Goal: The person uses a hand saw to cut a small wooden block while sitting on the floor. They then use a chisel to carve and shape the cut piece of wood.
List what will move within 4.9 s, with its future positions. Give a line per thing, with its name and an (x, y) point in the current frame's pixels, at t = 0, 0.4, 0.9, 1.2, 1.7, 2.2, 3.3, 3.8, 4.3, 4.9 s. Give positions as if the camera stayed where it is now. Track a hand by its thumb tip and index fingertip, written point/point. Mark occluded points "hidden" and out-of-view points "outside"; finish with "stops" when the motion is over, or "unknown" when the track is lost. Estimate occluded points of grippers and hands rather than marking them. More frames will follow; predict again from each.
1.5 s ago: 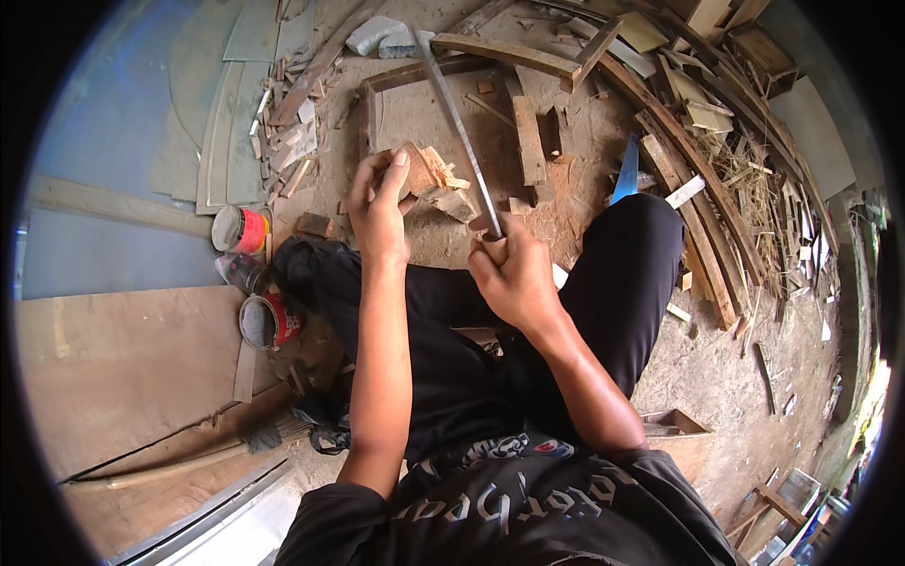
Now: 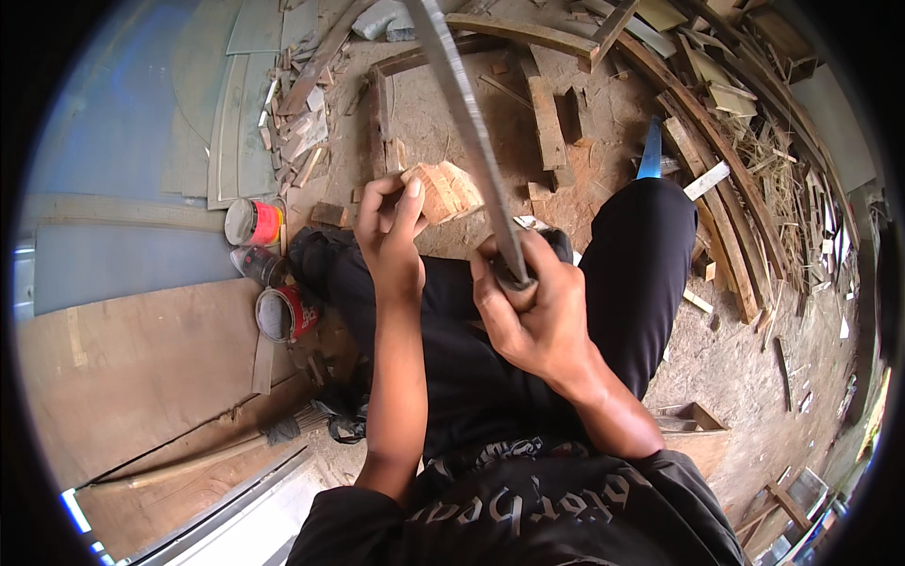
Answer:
machete with wooden handle: (479, 153) (484, 140) (438, 182) (448, 175) (440, 168) (506, 129) (515, 137) (441, 188) (519, 210) (469, 203)
tapered wooden block: (443, 194) (447, 190) (442, 192) (445, 187) (444, 198) (451, 192) (448, 192) (433, 200) (416, 207) (392, 217)
left hand: (412, 182)/(407, 181) (413, 179)/(411, 180) (410, 177)/(408, 180) (414, 180)/(414, 182) (414, 189)/(410, 190) (417, 180)/(414, 184) (407, 179)/(413, 185) (396, 182)/(399, 187) (343, 195)/(362, 183) (299, 210)/(321, 193)
right hand: (476, 283)/(487, 259) (481, 273)/(490, 256) (480, 285)/(481, 274) (486, 279)/(489, 267) (480, 291)/(487, 274) (491, 291)/(498, 263) (494, 294)/(499, 259) (482, 299)/(483, 278) (500, 263)/(507, 251) (480, 300)/(488, 230)

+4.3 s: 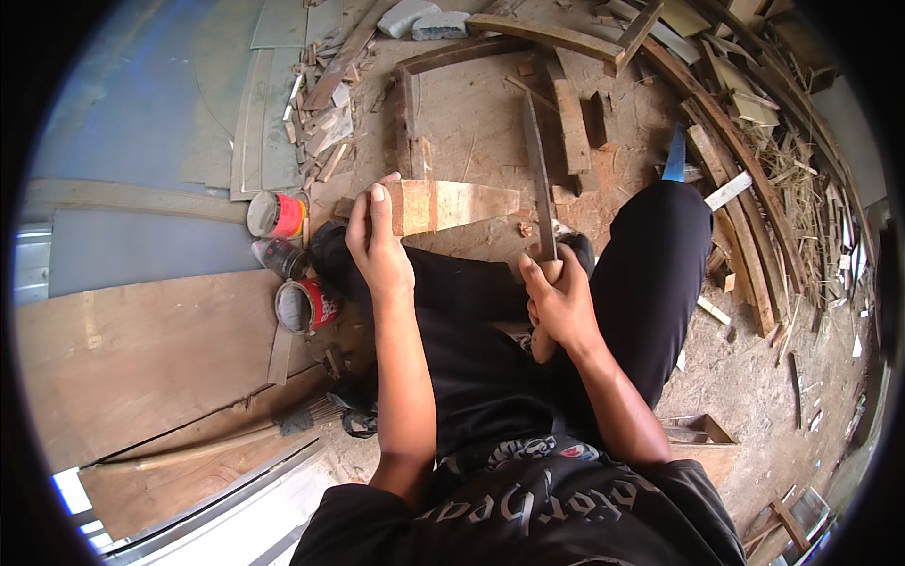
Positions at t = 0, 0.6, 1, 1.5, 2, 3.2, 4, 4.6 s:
machete with wooden handle: (544, 212) (495, 203) (501, 219) (501, 236) (498, 204) (447, 200) (464, 176) (461, 194)
tapered wooden block: (443, 205) (418, 213) (424, 231) (421, 232) (423, 205) (454, 207) (449, 206) (467, 211)
left hand: (370, 190)/(389, 178) (325, 203)/(347, 187) (332, 224)/(362, 222) (335, 226)/(369, 214) (363, 210)/(366, 187) (421, 206)/(412, 198) (414, 204)/(413, 195) (425, 198)/(422, 193)
right hand: (523, 265)/(530, 253) (502, 300)/(513, 231) (495, 296)/(511, 235) (497, 291)/(496, 244) (489, 277)/(487, 263) (491, 278)/(505, 277) (494, 277)/(507, 276) (501, 266)/(512, 269)

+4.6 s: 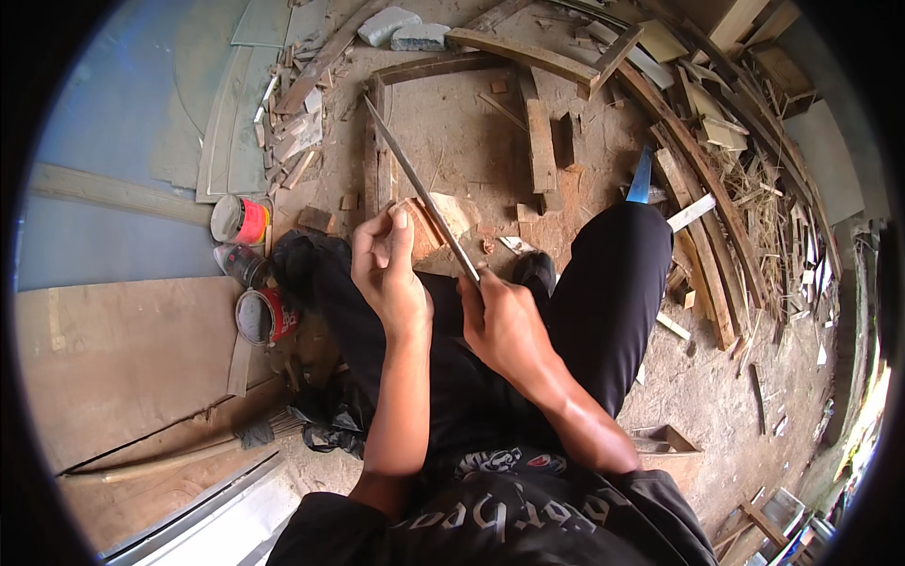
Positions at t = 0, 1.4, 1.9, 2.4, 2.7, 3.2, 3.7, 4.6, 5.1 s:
machete with wooden handle: (431, 205) (516, 185) (426, 203) (451, 193) (453, 188) (423, 209) (432, 190) (410, 221) (413, 191)
tapered wooden block: (437, 222) (410, 243) (405, 254) (438, 212) (464, 201) (447, 213) (441, 221) (420, 216) (414, 215)
left hand: (395, 208)/(393, 202) (337, 261)/(339, 241) (340, 272)/(342, 253) (412, 201)/(405, 194) (440, 183)/(427, 180) (411, 206)/(405, 197) (398, 215)/(395, 211) (355, 213)/(364, 199) (354, 216)/(361, 200)
right hand: (468, 278)/(479, 281) (479, 222)/(490, 225) (402, 288)/(433, 252) (467, 302)/(481, 244) (475, 312)/(490, 240) (463, 327)/(468, 256) (457, 319)/(466, 262) (452, 316)/(450, 266) (447, 320)/(445, 259)

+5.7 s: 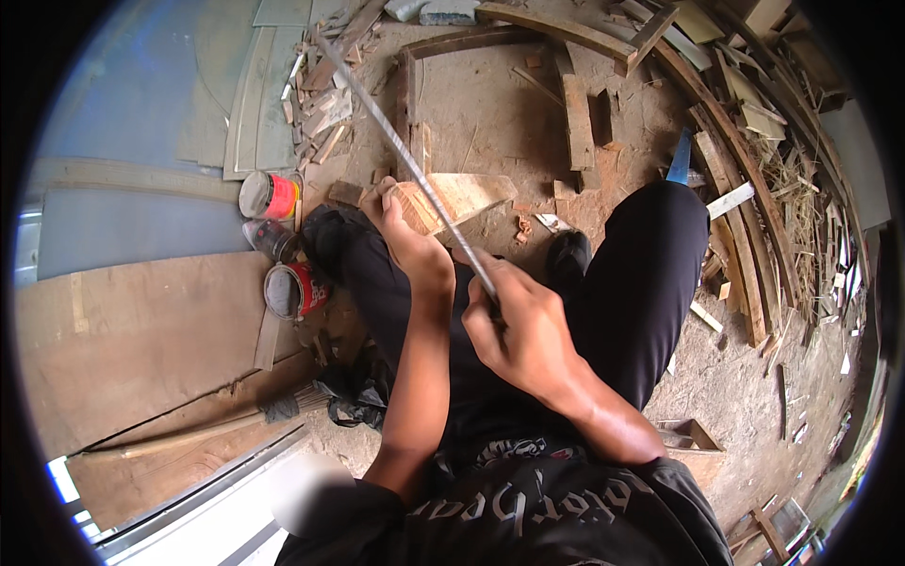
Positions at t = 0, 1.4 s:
machete with wooden handle: (421, 181) (455, 146)
left hand: (389, 205)/(393, 186) (426, 210)/(444, 170)
right hand: (471, 308)/(472, 250) (481, 268)/(479, 255)

